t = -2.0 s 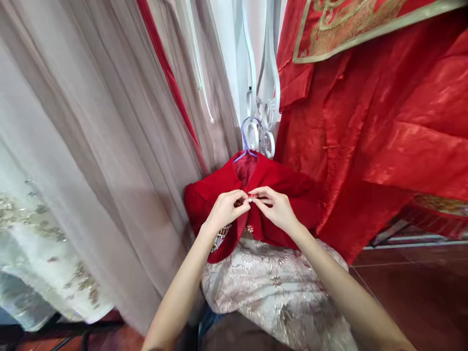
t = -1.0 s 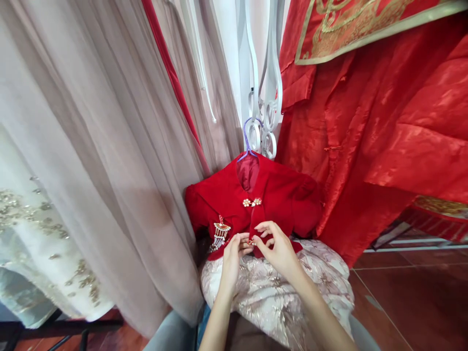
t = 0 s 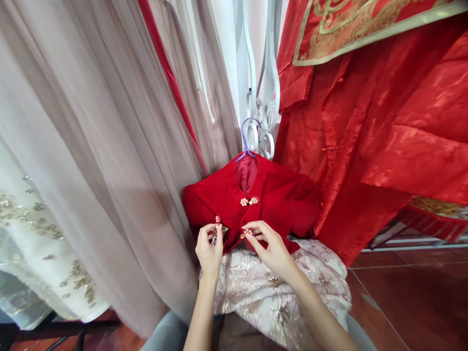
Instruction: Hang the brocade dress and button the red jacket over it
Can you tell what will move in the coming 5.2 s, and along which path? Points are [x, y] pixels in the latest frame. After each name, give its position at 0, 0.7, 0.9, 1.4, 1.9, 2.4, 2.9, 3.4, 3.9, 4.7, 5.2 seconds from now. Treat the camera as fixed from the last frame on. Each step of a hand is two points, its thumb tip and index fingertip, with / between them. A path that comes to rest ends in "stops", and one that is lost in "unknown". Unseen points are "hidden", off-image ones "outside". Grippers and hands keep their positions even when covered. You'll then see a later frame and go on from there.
left hand: [221, 228]/[218, 227] [223, 223]/[221, 221] [227, 226]/[222, 222] [226, 227]/[222, 223] [223, 225]/[223, 222] [230, 240]/[230, 239] [232, 244]/[228, 242] [231, 254]/[232, 249] [232, 250]/[231, 247] stops
right hand: [248, 236]/[243, 230] [229, 223]/[225, 220] [229, 223]/[225, 219] [228, 224]/[224, 219] [228, 223]/[225, 218] [245, 243]/[244, 236] [243, 248]/[240, 245] [237, 251]/[239, 249] [239, 249]/[234, 233] [236, 248]/[231, 235] [237, 245]/[232, 235]

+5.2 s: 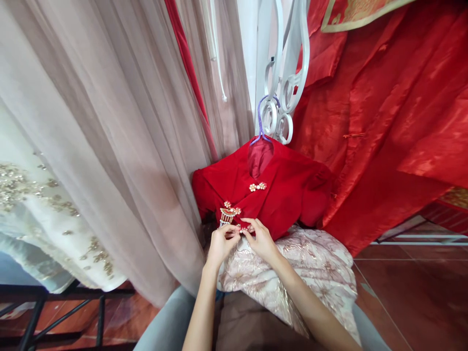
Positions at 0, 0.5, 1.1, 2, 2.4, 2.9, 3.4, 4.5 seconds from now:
left hand: [238, 235]/[241, 232] [190, 224]/[192, 223] [240, 238]/[240, 229] [245, 235]/[240, 232] [232, 211]/[231, 209] [234, 207]/[231, 208] [258, 194]/[257, 187] [263, 189]/[262, 189]
right hand: [245, 231]/[239, 221] [297, 211]/[293, 207] [254, 232]/[247, 228] [249, 236]/[247, 231] [252, 243]/[250, 237] [251, 245]/[247, 239] [267, 252]/[261, 248] [266, 251]/[260, 248]

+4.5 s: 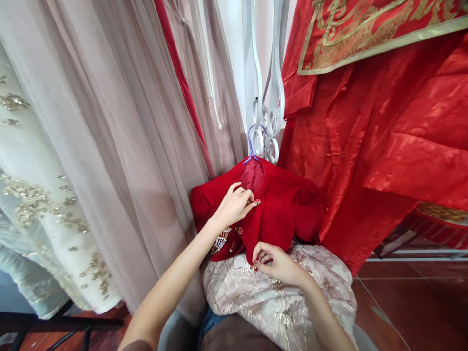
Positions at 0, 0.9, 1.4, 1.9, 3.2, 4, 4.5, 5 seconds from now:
red velvet jacket: [256, 209] [255, 197] [251, 189] hidden [253, 206] stops
pale pink brocade dress: [278, 292] [278, 292] [278, 292] [270, 271] stops
left hand: [256, 204]/[255, 204] [220, 209]/[218, 199] [187, 188]/[191, 189] unknown
right hand: [261, 267]/[255, 264] [244, 212]/[258, 198] [291, 180]/[296, 184] [300, 180]/[297, 184] [324, 200]/[324, 199] [334, 193]/[336, 194] [307, 174]/[307, 176] [295, 180]/[292, 180]

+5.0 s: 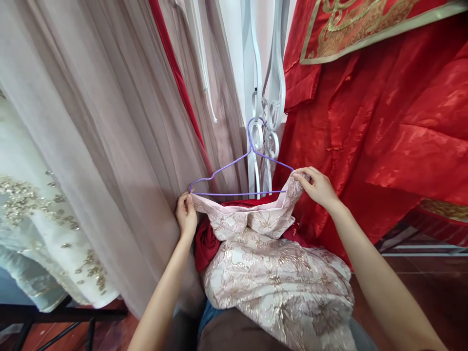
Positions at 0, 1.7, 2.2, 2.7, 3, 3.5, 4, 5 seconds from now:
red velvet jacket: [249, 203] [249, 204] [248, 200] [249, 198] [253, 195] [254, 182] [255, 186] [255, 201]
left hand: [188, 195]/[192, 196] [210, 199]/[209, 194] [210, 175]/[208, 175] [211, 180]/[210, 182] [220, 170]/[217, 175] [202, 160]/[200, 161] [207, 190]/[210, 184] [244, 201]/[245, 185]
right hand: [294, 176]/[291, 175] [285, 208]/[285, 207] [292, 193]/[290, 191] [286, 192]/[283, 191] [290, 169]/[287, 172] [297, 159]/[298, 153] [281, 188]/[290, 190] [253, 196]/[255, 195]

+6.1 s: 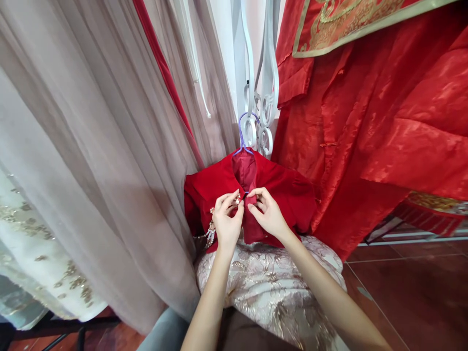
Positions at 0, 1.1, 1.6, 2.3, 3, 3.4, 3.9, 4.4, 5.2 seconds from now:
left hand: [242, 203]/[239, 192] [238, 203]/[238, 197] [241, 205]/[234, 193] [239, 201]/[240, 193] [242, 202]/[239, 197] [241, 200]/[238, 196] [242, 200]/[240, 196] [241, 200]/[240, 196] [239, 198]/[231, 197]
right hand: [249, 204]/[250, 197] [245, 202]/[237, 189] [256, 200]/[250, 186] [248, 199]/[240, 185] [246, 196]/[238, 182] [247, 196]/[238, 185] [247, 195]/[238, 186] [247, 195]/[238, 187] [248, 198]/[243, 192]

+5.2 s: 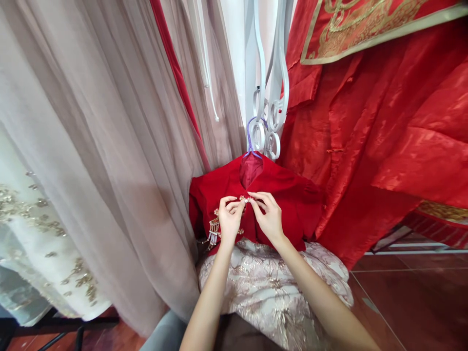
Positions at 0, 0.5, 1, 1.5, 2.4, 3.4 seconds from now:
left hand: [245, 201]/[236, 199] [242, 225]/[249, 236] [246, 228]/[248, 218] [229, 236]/[235, 231] [224, 219]/[218, 220] [222, 223]/[220, 218]
right hand: [254, 201]/[249, 194] [253, 232]/[254, 229] [249, 244]/[247, 240] [241, 243]/[240, 235] [244, 242]/[236, 235] [228, 221]/[222, 218]

